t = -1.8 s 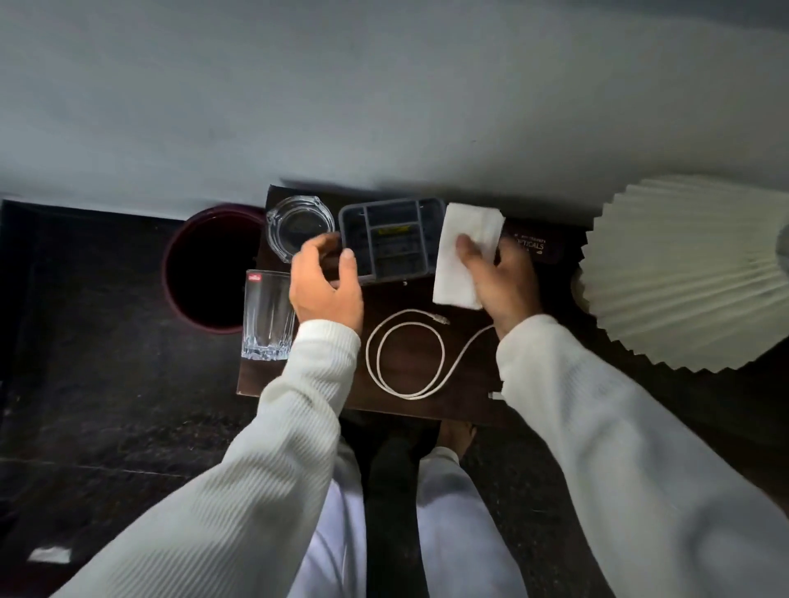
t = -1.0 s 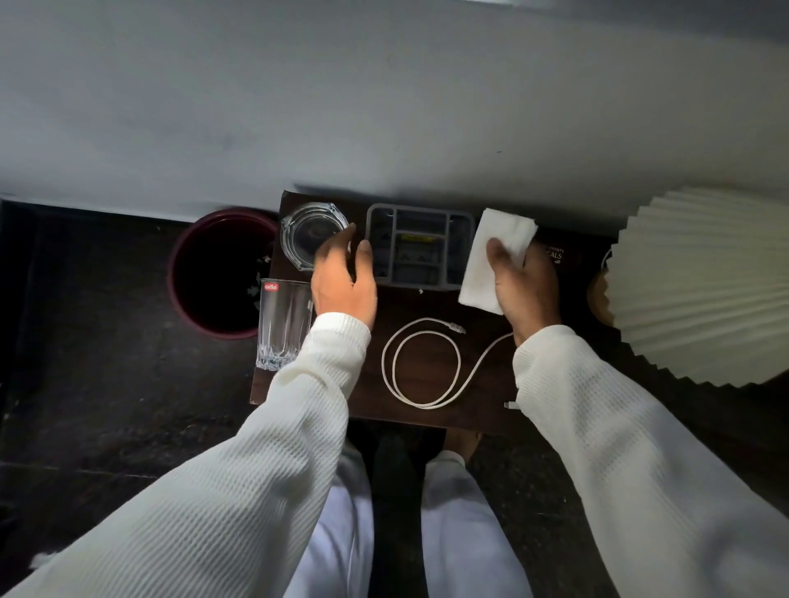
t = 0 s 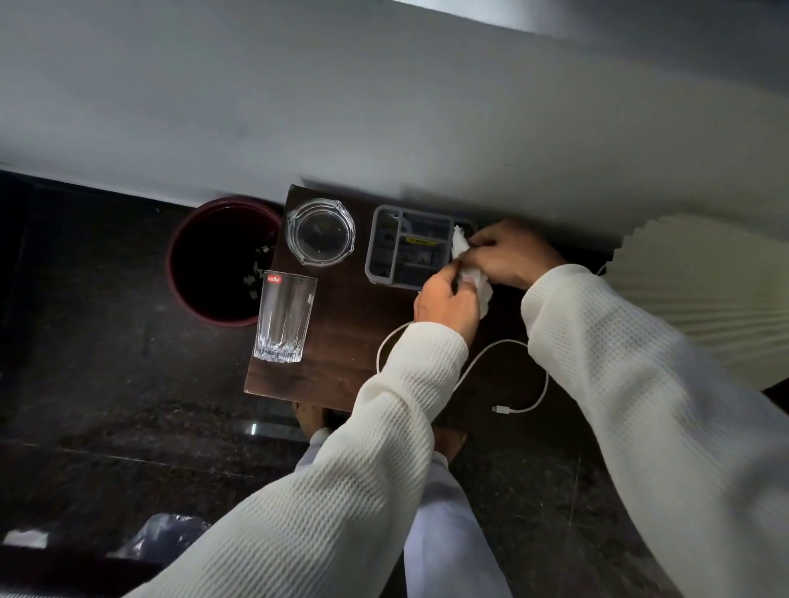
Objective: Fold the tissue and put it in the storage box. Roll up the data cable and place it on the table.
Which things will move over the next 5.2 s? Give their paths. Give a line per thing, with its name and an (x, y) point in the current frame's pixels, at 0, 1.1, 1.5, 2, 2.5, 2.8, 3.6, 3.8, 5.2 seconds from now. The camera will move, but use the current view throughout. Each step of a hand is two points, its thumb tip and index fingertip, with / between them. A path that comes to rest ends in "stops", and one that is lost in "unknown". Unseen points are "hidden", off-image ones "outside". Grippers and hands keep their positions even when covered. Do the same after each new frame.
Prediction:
white data cable: (475, 360) (475, 360) (475, 360) (486, 380) hidden hidden hidden hidden hidden
left hand: (468, 275)/(467, 257) (441, 243)/(449, 237) (427, 337)/(442, 334) (467, 391)/(479, 390) outside unknown
right hand: (463, 258)/(470, 269) (501, 239)/(485, 238) (500, 382)/(501, 375) (521, 440)/(520, 426) outside unknown

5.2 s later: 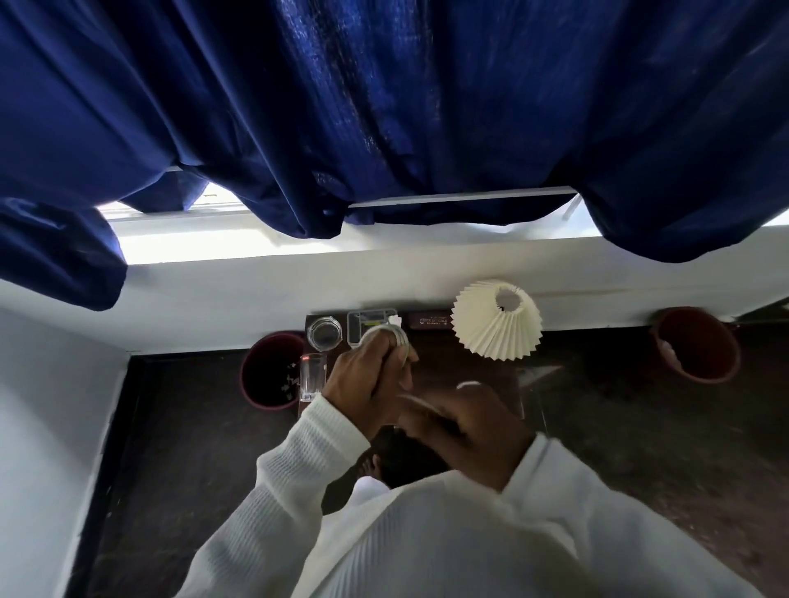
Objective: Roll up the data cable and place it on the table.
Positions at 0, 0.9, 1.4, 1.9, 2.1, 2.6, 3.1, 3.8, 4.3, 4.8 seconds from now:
white data cable: (388, 338) (394, 347) (401, 345) (419, 355) (423, 363) (414, 374) (406, 362) (398, 377) (381, 389) (400, 387)
left hand: (396, 343)/(404, 359) (404, 350)/(409, 371) (394, 319)/(432, 339) (420, 356)/(419, 386) (419, 364)/(434, 391) (397, 350)/(401, 368) (380, 335)/(383, 363) (377, 341)/(405, 371) (363, 357)/(382, 365) (386, 382)/(387, 370)
right hand: (398, 411)/(405, 419) (421, 372)/(429, 380) (404, 374)/(402, 400) (416, 380)/(426, 364) (418, 364)/(420, 354) (414, 334)/(419, 330) (394, 379)/(401, 358) (399, 373)/(402, 341) (382, 375)/(388, 354) (407, 376)/(409, 368)

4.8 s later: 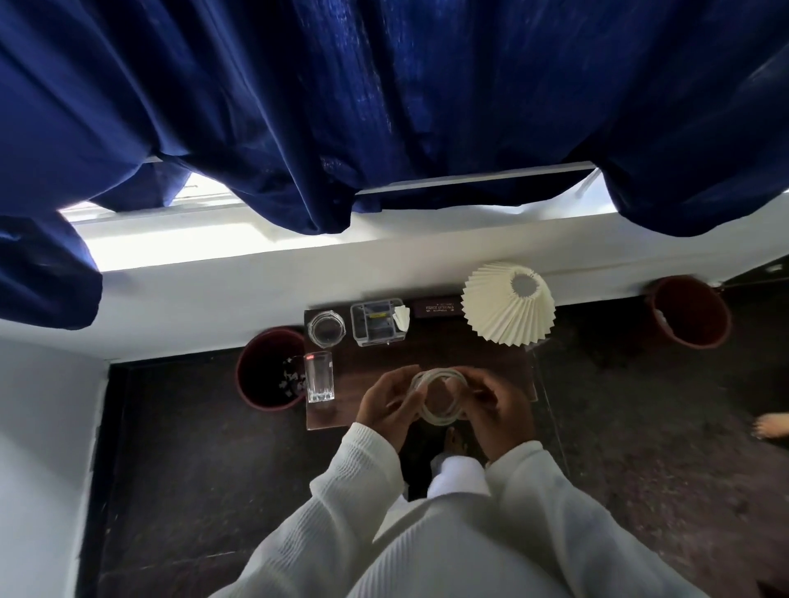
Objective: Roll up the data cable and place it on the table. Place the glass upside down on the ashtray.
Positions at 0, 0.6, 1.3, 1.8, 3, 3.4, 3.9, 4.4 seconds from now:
white data cable: (439, 396) (443, 353) (447, 334) stops
clear drinking glass: (319, 376) (319, 376) (319, 376) (319, 376) (319, 377) (313, 337) (315, 314) (320, 318)
left hand: (422, 390)/(419, 376) (434, 350)/(428, 344) (435, 335)/(436, 328) (406, 354)/(410, 353) (305, 366)/(306, 365) (301, 339)/(297, 331) (307, 322)/(303, 314) (312, 331)/(305, 318)
right hand: (448, 384)/(449, 375) (452, 349)/(451, 350) (455, 331)/(459, 331) (439, 351)/(445, 347) (311, 375)/(325, 365) (307, 350)/(316, 326) (315, 332)/(316, 305) (321, 334)/(323, 310)

